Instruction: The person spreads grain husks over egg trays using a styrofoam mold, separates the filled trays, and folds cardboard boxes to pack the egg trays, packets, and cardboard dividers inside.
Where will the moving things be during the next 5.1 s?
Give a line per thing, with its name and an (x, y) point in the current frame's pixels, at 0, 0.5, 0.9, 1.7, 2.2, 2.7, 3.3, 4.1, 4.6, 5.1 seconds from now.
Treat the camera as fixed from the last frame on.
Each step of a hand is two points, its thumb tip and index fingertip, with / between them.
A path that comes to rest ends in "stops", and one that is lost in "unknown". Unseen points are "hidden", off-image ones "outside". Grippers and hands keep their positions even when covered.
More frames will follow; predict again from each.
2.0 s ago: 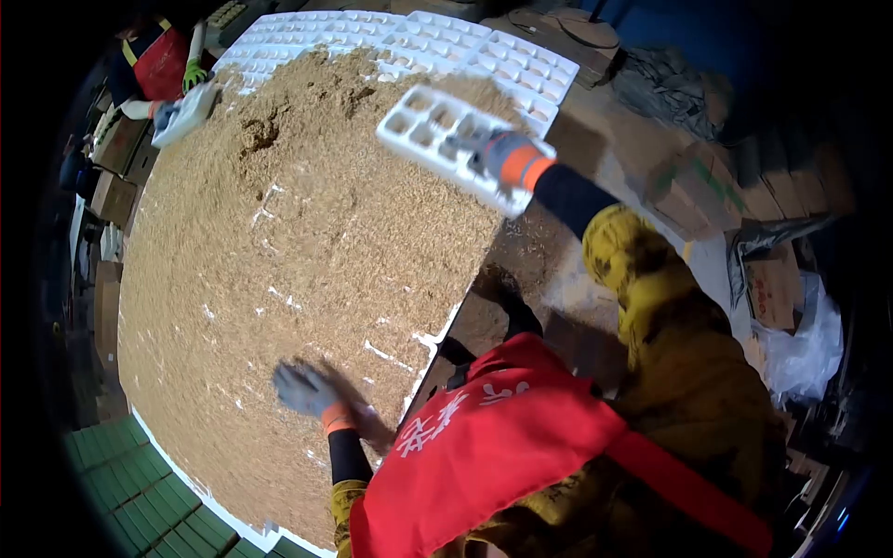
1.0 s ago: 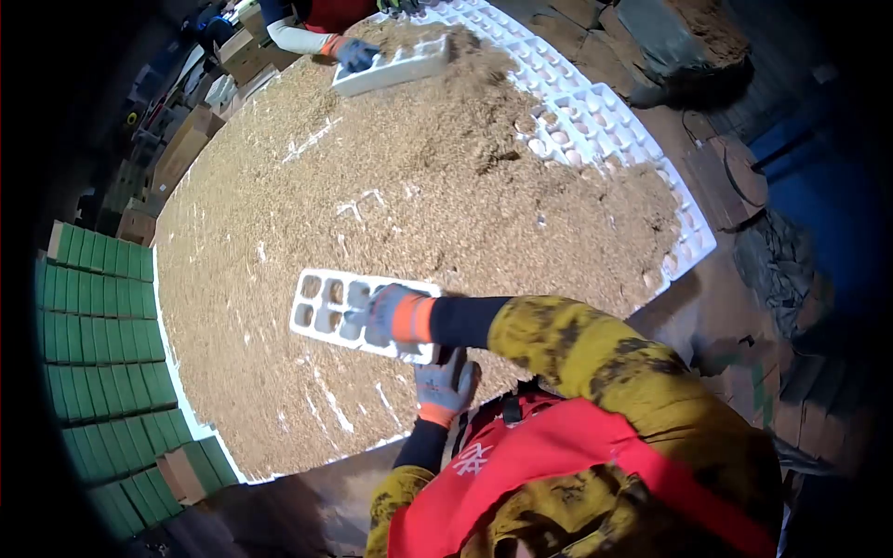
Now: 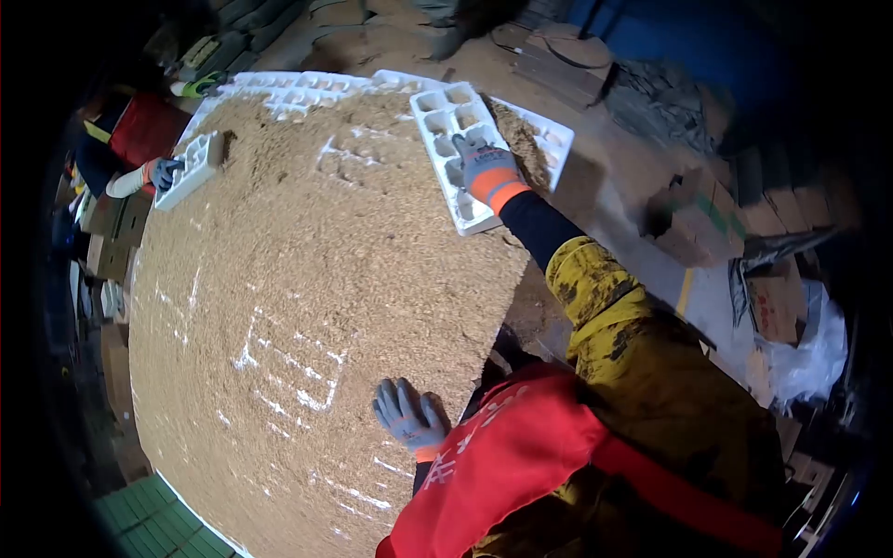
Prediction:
white styrofoam mold: (463, 156) (526, 156) (459, 289) (258, 313) (400, 108) (391, 118) (240, 440) outside (259, 536) (256, 536)
left hand: (426, 399)/(400, 382) (434, 393)/(408, 379) (429, 395)/(404, 379) (375, 338)/(350, 324) (381, 341)/(354, 332) (441, 434)/(416, 444) outside outside outside outside
right hand: (461, 167)/(456, 140) (547, 189)/(525, 152) (486, 308)/(459, 288) (269, 317)/(273, 315) (413, 112)/(400, 102) (421, 136)/(404, 126) (247, 452)/(234, 436) outside (268, 538)/(252, 535) (269, 540)/(251, 535)

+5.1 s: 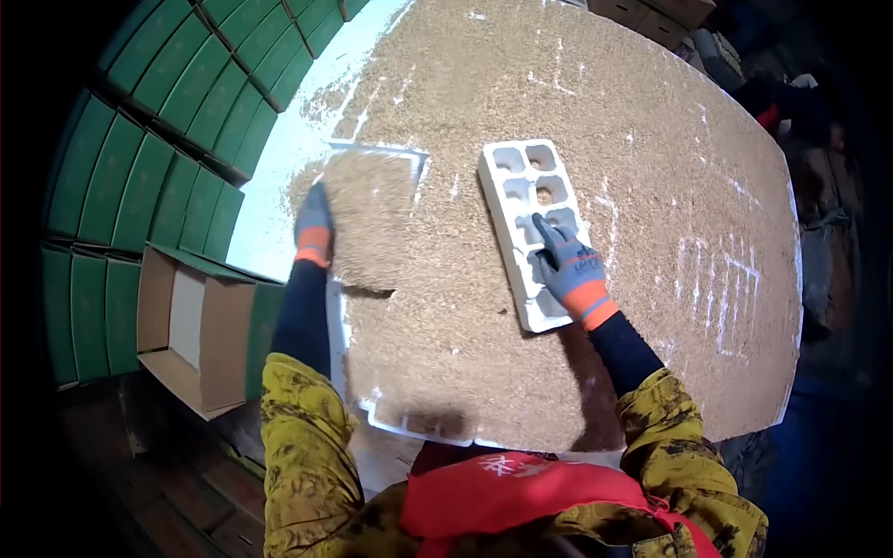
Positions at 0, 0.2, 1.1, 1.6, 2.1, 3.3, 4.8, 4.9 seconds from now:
white styrofoam mold: (539, 232) (511, 224) (360, 195) (474, 373) (661, 402) (756, 235) (789, 403) (785, 407)
left hand: (315, 184)/(317, 188) (299, 177)/(312, 182) (291, 262)/(294, 241) (446, 439)/(416, 411) (534, 473)/(535, 453) (718, 367)/(723, 345) (719, 373)/(718, 354) (720, 374)/(719, 356)
right hand: (540, 260)/(539, 218) (510, 252)/(509, 208) (368, 210)/(347, 188) (503, 386)/(469, 376) (655, 431)/(658, 407) (752, 248)/(754, 230) (788, 404)/(791, 399) (779, 416)/(786, 406)

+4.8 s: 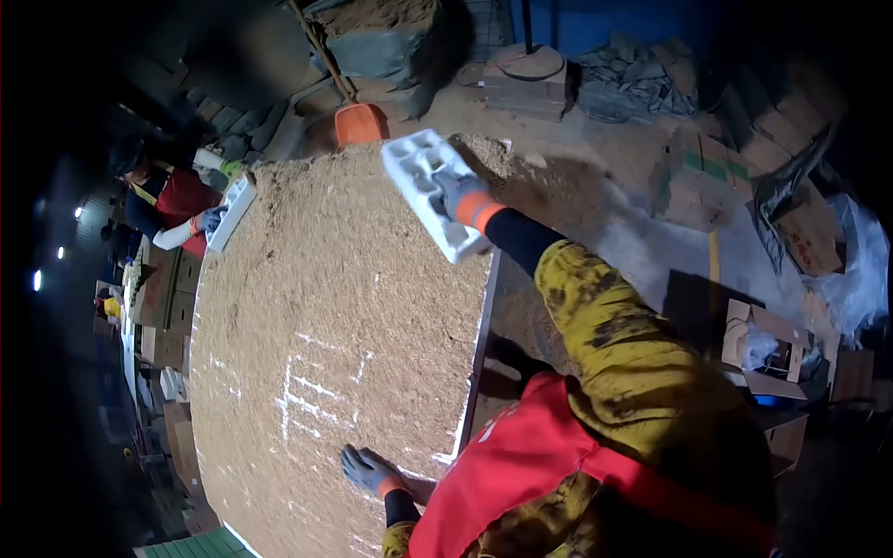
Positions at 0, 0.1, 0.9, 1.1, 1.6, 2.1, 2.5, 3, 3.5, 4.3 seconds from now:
white styrofoam mold: (440, 193) (432, 230) (384, 162) (348, 140) (284, 313) (284, 262) (289, 152) (313, 160) (328, 165) (250, 321)
left hand: (362, 451)/(348, 448) (362, 451)/(348, 448) (384, 355)/(361, 357) (383, 354)/(359, 355) (379, 357)/(356, 358) (379, 356)/(355, 356) (378, 358)/(355, 358) (379, 356)/(357, 357) (377, 359)/(355, 361) (372, 366)/(352, 368)
right hand: (436, 204)/(436, 186) (448, 242)/(435, 220) (397, 163)/(386, 159) (353, 154)/(346, 145) (298, 311)/(299, 308) (305, 249)/(294, 254) (282, 157)/(281, 157) (326, 166)/(321, 162) (334, 159)/(324, 159) (253, 342)/(248, 339)

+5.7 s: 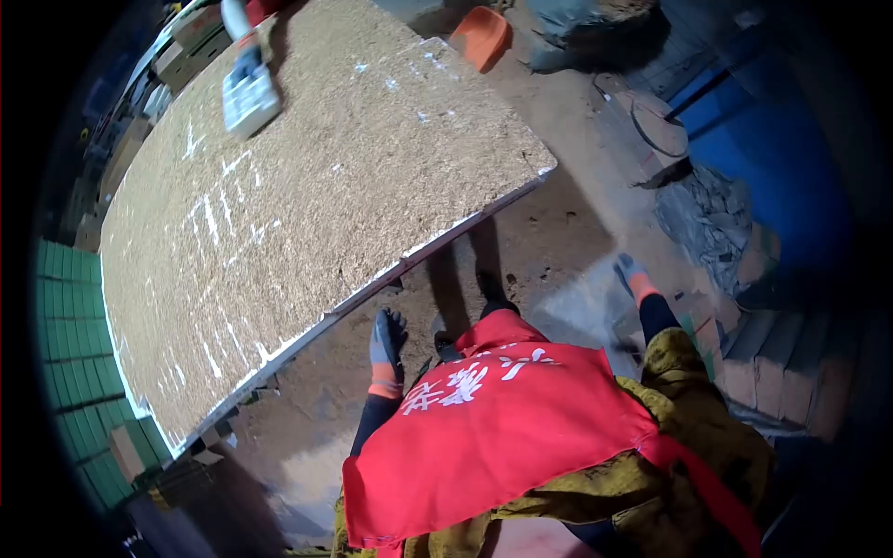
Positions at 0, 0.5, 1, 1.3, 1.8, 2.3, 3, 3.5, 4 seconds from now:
row of husk-filled foam egg trays: hidden hidden hidden hidden hidden hidden (224, 366) (224, 366) (233, 393)
left hand: (376, 315)/(387, 307) (363, 257)/(387, 242) (384, 240)/(377, 235) (373, 256)/(381, 246) (382, 247)/(384, 248) (404, 257)/(384, 270) (302, 473)/(308, 465) (202, 486)/(208, 482) (165, 434)/(172, 433)
right hand: (618, 263)/(616, 257) (529, 132)/(519, 139) (527, 121)/(512, 127) (521, 132)/(507, 129) (519, 128)/(504, 125) (517, 139)/(511, 135) (271, 383)/(265, 374) (219, 422)/(217, 420) (202, 412)/(202, 398)

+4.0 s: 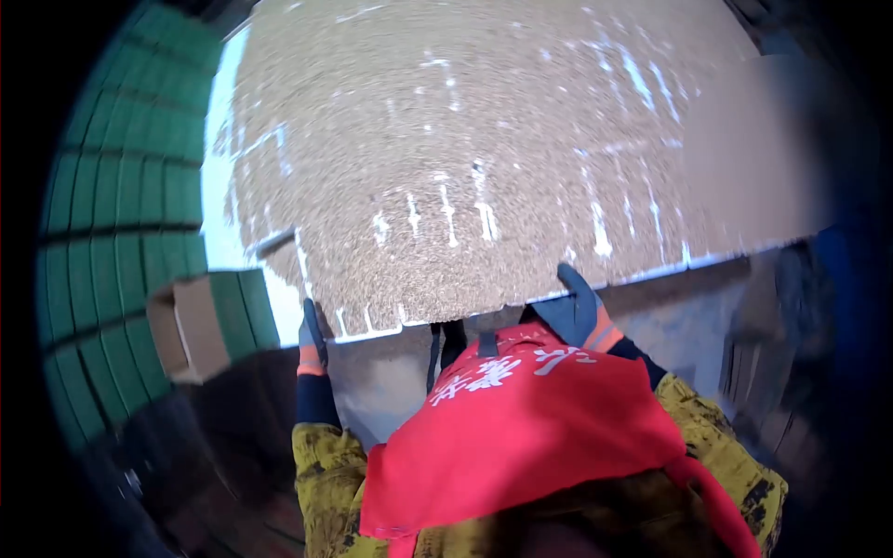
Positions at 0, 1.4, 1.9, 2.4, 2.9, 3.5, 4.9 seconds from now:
row of husk-filled foam egg trays: (440, 272) (643, 196) (707, 189) stops
row of husk-filled foam egg trays: (398, 174) (398, 174) (398, 174) (330, 173) (323, 166) (333, 148) (707, 152)
left hand: (310, 310)/(320, 310) (545, 228)/(539, 208) (495, 188)/(479, 167) (241, 225)/(234, 243) (230, 218)/(241, 216) (231, 226)/(245, 220) (476, 185)/(463, 173)
right hand: (546, 298)/(541, 275) (733, 247)/(748, 229) (748, 196)/(741, 186) (420, 167)/(410, 171) (401, 187)/(418, 159) (380, 170)/(397, 155) (807, 187)/(798, 192)

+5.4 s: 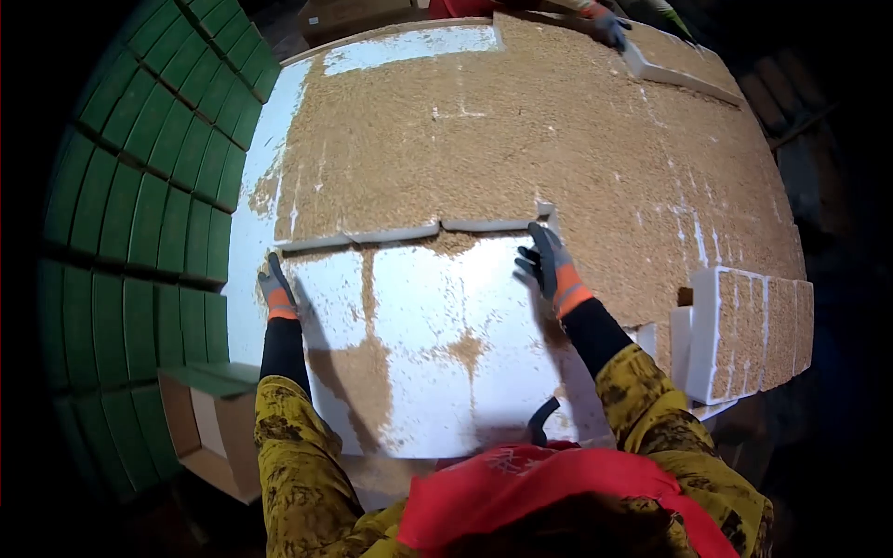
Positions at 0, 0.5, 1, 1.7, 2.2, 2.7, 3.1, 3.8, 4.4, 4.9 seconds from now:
row of husk-filled foam egg trays: (405, 179) (401, 181) (424, 176) (631, 200) (657, 207) (657, 207) (657, 207) (657, 207) hidden hidden
left hand: (278, 267)/(265, 259) (279, 237)/(278, 227) (273, 243)/(280, 231) (503, 207)/(489, 200) (568, 281)/(552, 259) (377, 356)/(345, 364) (285, 316)/(260, 329) (315, 308)/(289, 315) (620, 503)/(631, 481) outside
right hand: (536, 230)/(532, 232) (508, 233)/(522, 201) (529, 209)/(542, 187) (673, 267)/(675, 263) (640, 328)/(632, 307) (472, 420)/(455, 406) (351, 437)/(334, 427) (489, 428)/(495, 405) outside outside

